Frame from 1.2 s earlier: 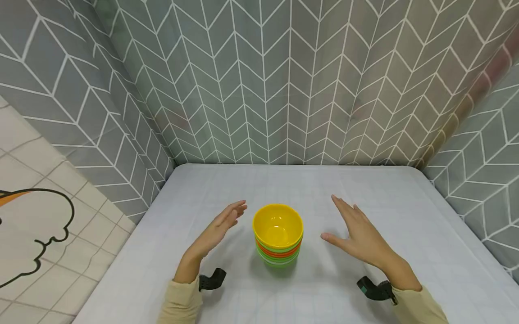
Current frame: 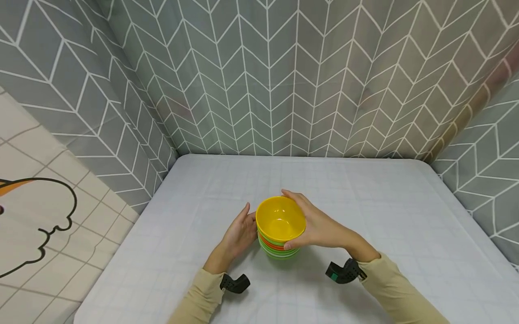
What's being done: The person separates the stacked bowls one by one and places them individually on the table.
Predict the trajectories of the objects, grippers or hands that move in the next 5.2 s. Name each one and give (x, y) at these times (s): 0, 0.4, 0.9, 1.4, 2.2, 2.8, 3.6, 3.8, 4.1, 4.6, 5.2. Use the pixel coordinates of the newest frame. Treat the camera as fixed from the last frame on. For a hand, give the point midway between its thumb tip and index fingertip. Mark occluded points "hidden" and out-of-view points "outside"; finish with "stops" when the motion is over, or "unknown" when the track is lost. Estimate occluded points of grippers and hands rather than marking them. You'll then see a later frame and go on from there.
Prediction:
yellow plastic bowl: (281, 220) (281, 219) (304, 198) (322, 193) (324, 196) stops
green plastic bowl: (277, 243) (277, 243) (277, 243) (277, 243) (277, 243) (277, 243) (277, 243) (277, 243) (277, 243) (281, 223) (281, 222)
right hand: (281, 218) (282, 214) (308, 194) (327, 190) (329, 194) (328, 198) (331, 189) (322, 188) (303, 204) (287, 225) (285, 225)

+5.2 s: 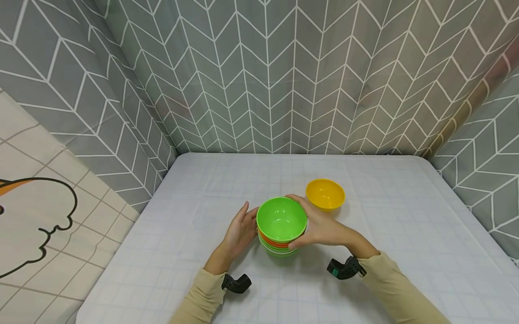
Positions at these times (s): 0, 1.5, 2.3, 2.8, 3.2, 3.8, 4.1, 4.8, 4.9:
green plastic bowl: (281, 220) (338, 223) (335, 231) (336, 233) stops
orange plastic bowl: (279, 244) (279, 244) (279, 244) (279, 244) (279, 244) (279, 244) (279, 244) (282, 221) (283, 221)
right hand: (285, 222) (342, 225) (337, 234) (338, 236) (342, 235) (330, 221) (304, 220) (287, 222) (286, 222)

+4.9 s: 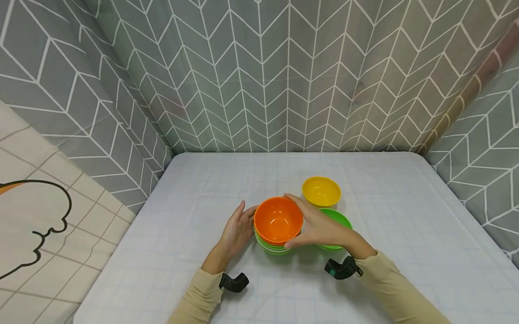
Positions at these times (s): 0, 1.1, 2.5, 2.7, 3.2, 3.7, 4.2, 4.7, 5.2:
orange plastic bowl: (279, 220) (290, 215) (340, 265) (341, 272) (342, 281) (341, 285) stops
right hand: (282, 220) (294, 217) (347, 267) (347, 274) (350, 284) (345, 285) (344, 284) (358, 277) (336, 243)

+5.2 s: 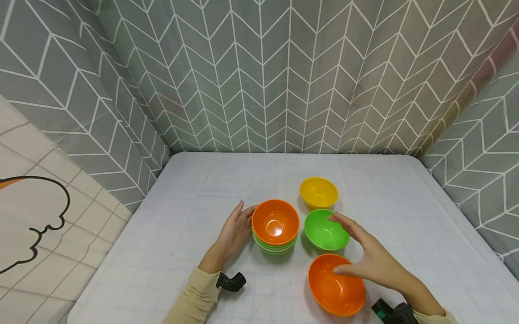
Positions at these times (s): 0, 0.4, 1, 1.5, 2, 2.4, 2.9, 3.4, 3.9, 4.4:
orange plastic bowl: (276, 222) (276, 222) (277, 222) (276, 222) (276, 220) (283, 212) (304, 199) (326, 192) (347, 188) (357, 189)
right hand: (333, 243) (302, 226) (284, 223) (278, 225) (280, 222) (286, 214) (306, 202) (329, 194) (351, 189) (363, 190)

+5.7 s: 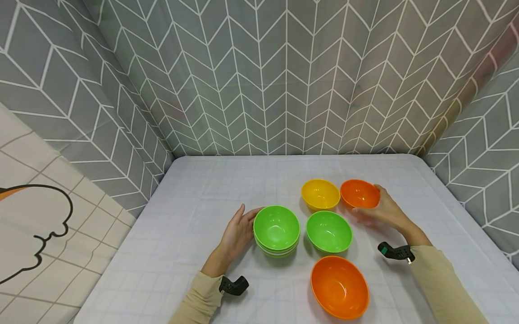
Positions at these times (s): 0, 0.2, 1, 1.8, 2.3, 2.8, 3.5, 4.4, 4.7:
green plastic bowl: (277, 228) (277, 228) (277, 228) (277, 228) (276, 227) (275, 227) (284, 218) (329, 211) (345, 211)
right hand: (367, 197) (368, 196) (339, 189) (288, 217) (280, 227) (277, 231) (288, 219) (333, 213) (350, 214)

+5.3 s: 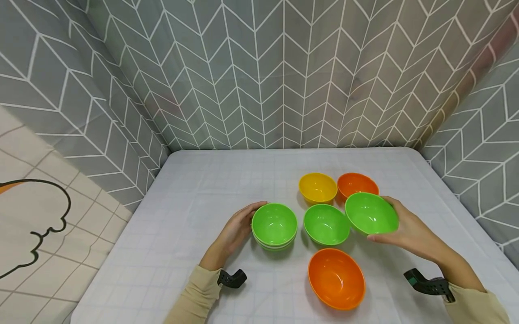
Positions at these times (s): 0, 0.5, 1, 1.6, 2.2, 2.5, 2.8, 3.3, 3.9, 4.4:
green plastic bowl: (371, 215) (376, 224) stops
right hand: (376, 216) (381, 227) (380, 230) (381, 227) (362, 215) (333, 219) (310, 219) (284, 221) (275, 225) (275, 226)

